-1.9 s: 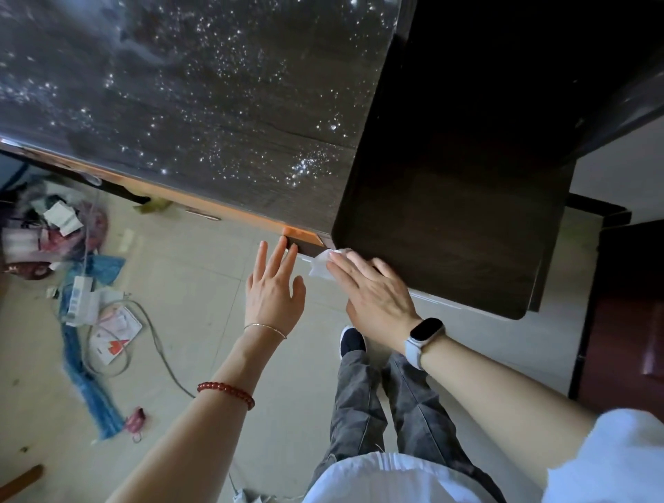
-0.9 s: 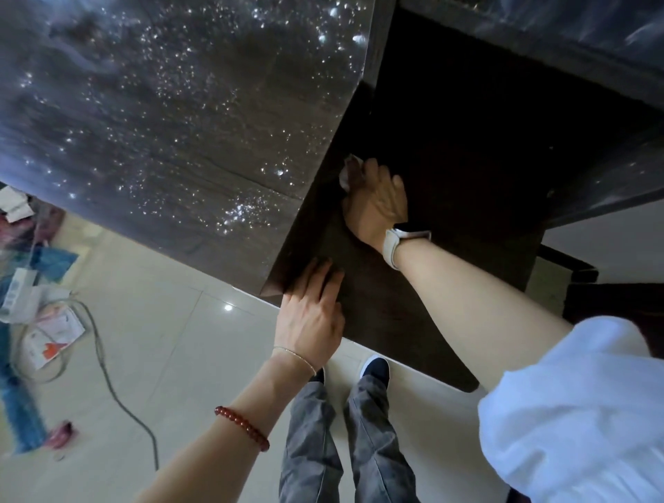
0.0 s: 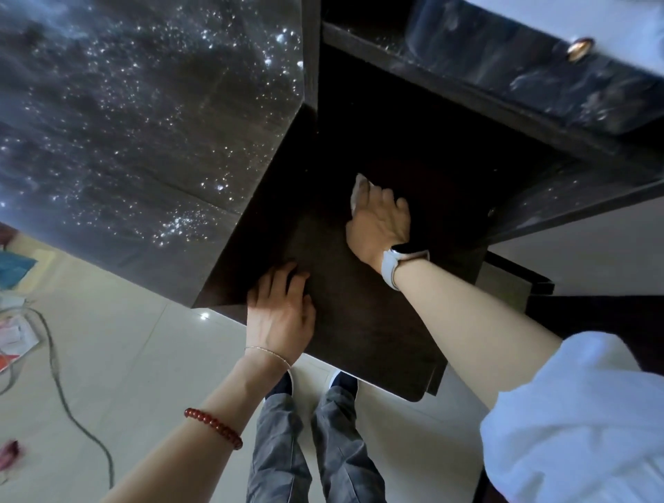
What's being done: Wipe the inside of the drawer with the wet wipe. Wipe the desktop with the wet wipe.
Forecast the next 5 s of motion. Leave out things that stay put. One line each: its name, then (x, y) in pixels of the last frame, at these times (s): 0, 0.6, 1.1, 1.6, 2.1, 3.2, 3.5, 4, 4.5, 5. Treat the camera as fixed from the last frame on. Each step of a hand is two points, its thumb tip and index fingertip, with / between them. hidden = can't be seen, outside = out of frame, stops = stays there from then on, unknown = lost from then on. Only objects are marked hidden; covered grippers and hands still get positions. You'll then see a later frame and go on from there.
white wet wipe: (361, 193) (467, 167) (483, 177) (483, 184) (458, 174) (324, 302) (360, 239) (307, 335) (166, 224) (81, 174)
left hand: (305, 300)/(301, 285) (356, 250)/(349, 214) (353, 250)/(347, 214) (355, 250)/(348, 216) (353, 250)/(346, 216) (286, 324)/(278, 298) (267, 366)/(266, 324) (237, 376)/(233, 347) outside/(43, 228) outside/(10, 63)
right hand: (352, 217)/(365, 175) (429, 194)/(455, 168) (449, 176)/(479, 170) (448, 179)/(460, 178) (433, 193)/(460, 165) (341, 352)/(315, 313) (341, 276)/(344, 234) (338, 361)/(294, 329) (184, 285)/(170, 229) (32, 235)/(84, 190)

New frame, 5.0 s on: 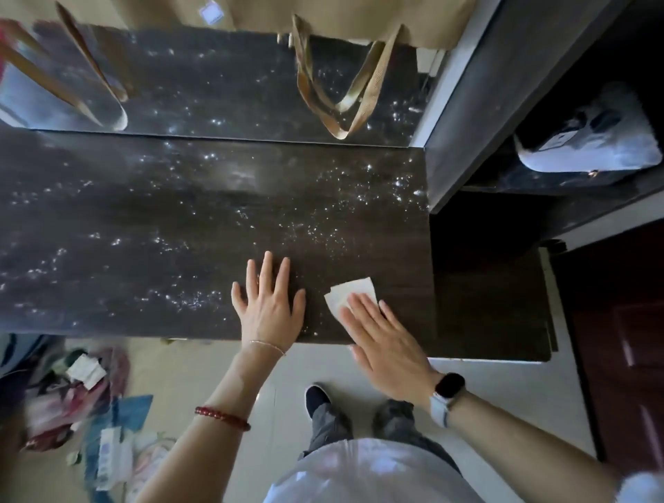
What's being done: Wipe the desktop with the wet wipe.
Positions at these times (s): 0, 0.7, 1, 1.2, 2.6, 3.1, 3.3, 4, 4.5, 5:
white wet wipe: (352, 299) (391, 228) (403, 209) (408, 166) (407, 179) (405, 186) (408, 253) (341, 286) (298, 256) (272, 244)
left hand: (300, 285)/(284, 256) (294, 233)/(285, 214) (302, 203)/(288, 169) (302, 201)/(288, 168) (293, 198)/(287, 168) (293, 198)/(288, 170) (294, 201)/(289, 172) (225, 229)/(229, 199) (223, 225)/(226, 195) (218, 224)/(224, 196)
right hand: (353, 340)/(348, 307) (388, 245)/(392, 232) (376, 219)/(397, 202) (389, 171)/(411, 161) (383, 187)/(404, 179) (387, 198)/(397, 183) (389, 265)/(403, 247) (316, 294)/(337, 277) (281, 271)/(296, 249) (264, 265)/(264, 238)

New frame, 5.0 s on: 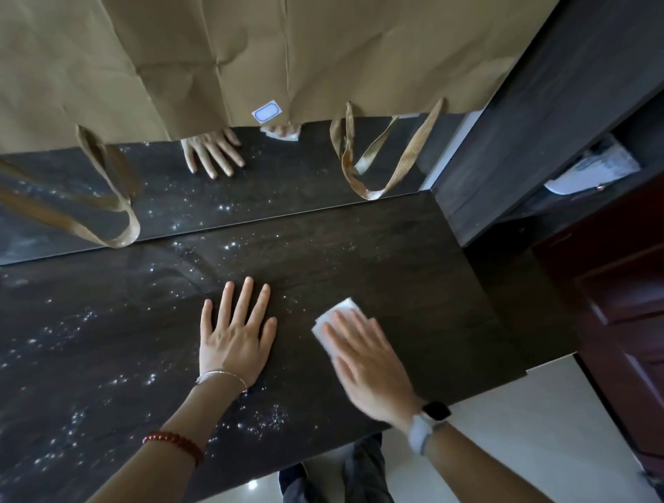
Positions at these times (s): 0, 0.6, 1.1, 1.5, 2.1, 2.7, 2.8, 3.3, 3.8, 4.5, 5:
white wet wipe: (338, 323) (346, 280) (274, 237) (389, 221) (212, 245) (48, 281) (106, 268) outside outside outside outside
left hand: (272, 318)/(262, 284) (269, 316)/(241, 287) (270, 309)/(243, 289) (269, 316)/(242, 289) (22, 342)/outside outside outside outside outside outside outside
right hand: (339, 349)/(324, 318) (347, 306)/(334, 280) (267, 261)/(261, 238) (376, 236)/(385, 216) (186, 262)/(211, 234) (35, 301)/(44, 265) (91, 286)/(108, 254) outside outside outside outside

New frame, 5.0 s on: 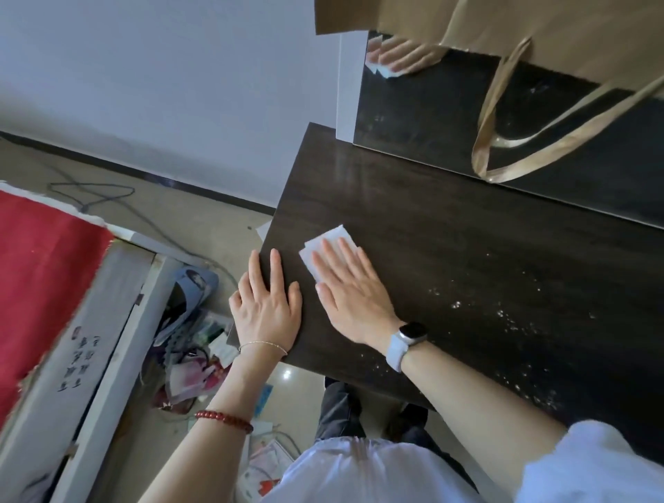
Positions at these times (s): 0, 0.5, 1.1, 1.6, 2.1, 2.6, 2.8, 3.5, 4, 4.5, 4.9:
white wet wipe: (328, 251) (329, 240) (619, 315) (545, 317) (560, 292) (623, 391) (431, 342) (469, 345) (430, 339) (320, 311) (335, 216)
left hand: (296, 283)/(273, 254) (293, 284)/(272, 259) (394, 275)/(374, 239) (396, 273)/(377, 238) (472, 289)/(463, 246) (442, 287)/(446, 249) (388, 291)/(390, 254) (306, 340)/(287, 296) (293, 268)/(284, 233) (274, 296)/(270, 258) (254, 293)/(253, 258)
right hand: (321, 283)/(313, 246) (321, 270)/(316, 235) (588, 301)/(606, 301) (531, 328)/(536, 304) (540, 307)/(548, 287) (590, 388)/(615, 377) (403, 363)/(420, 329) (435, 363)/(455, 339) (412, 354)/(427, 320) (308, 342)/(312, 306) (316, 234)/(328, 202)

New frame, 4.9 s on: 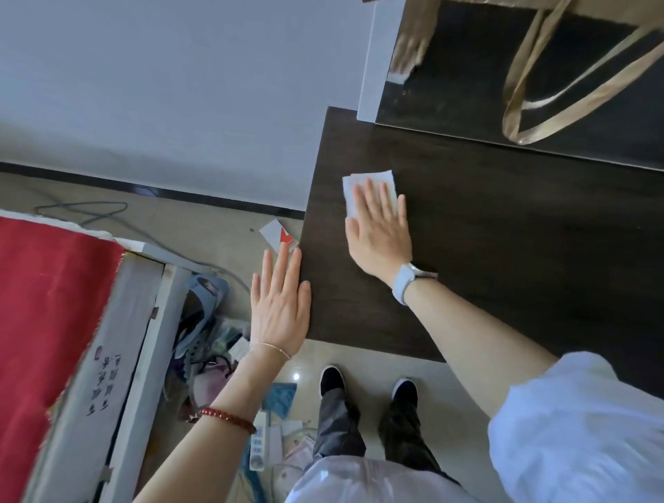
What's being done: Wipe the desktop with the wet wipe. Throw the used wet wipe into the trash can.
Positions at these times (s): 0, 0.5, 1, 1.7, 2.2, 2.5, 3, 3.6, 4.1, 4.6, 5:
white wet wipe: (369, 194) (393, 244) (441, 294) (652, 239) (389, 225) (354, 302) (492, 352) (659, 449) outside outside outside
left hand: (305, 278)/(294, 244) (242, 302)/(233, 282) (357, 277)/(340, 252) (449, 272)/(422, 244) (343, 293)/(326, 275) (321, 307)/(299, 279) (429, 326)/(423, 297) outside outside outside outside
right hand: (353, 214)/(360, 181) (379, 263)/(380, 236) (442, 321)/(436, 289) (646, 237)/outside (405, 249)/(396, 214) (368, 343)/(355, 306) (528, 394)/(532, 353) outside outside outside outside

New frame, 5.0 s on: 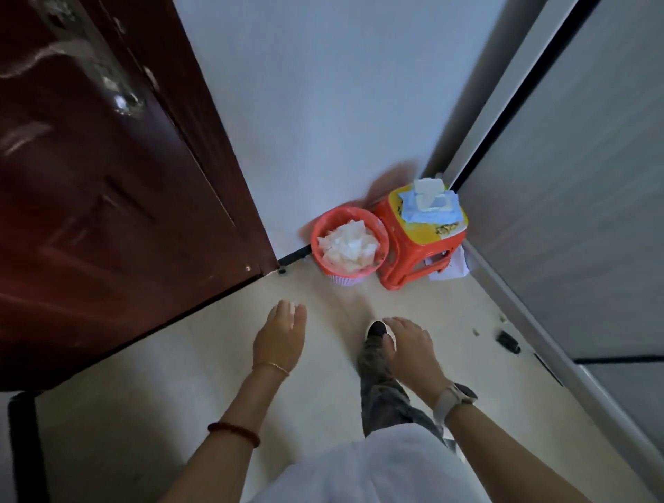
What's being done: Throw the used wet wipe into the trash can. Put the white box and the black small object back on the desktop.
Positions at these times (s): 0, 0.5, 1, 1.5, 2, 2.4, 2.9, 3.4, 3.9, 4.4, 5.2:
white wet wipe: (292, 309) (354, 227) (354, 227) hidden hidden hidden hidden hidden hidden hidden hidden
left hand: (298, 308)/(299, 322) (359, 221)/(352, 202) (337, 206)/(331, 197) (200, 187)/(175, 190) unknown
right hand: (386, 334)/(383, 324) (389, 230)/(387, 233) (367, 209)/(365, 207) (269, 114)/(253, 123) unknown

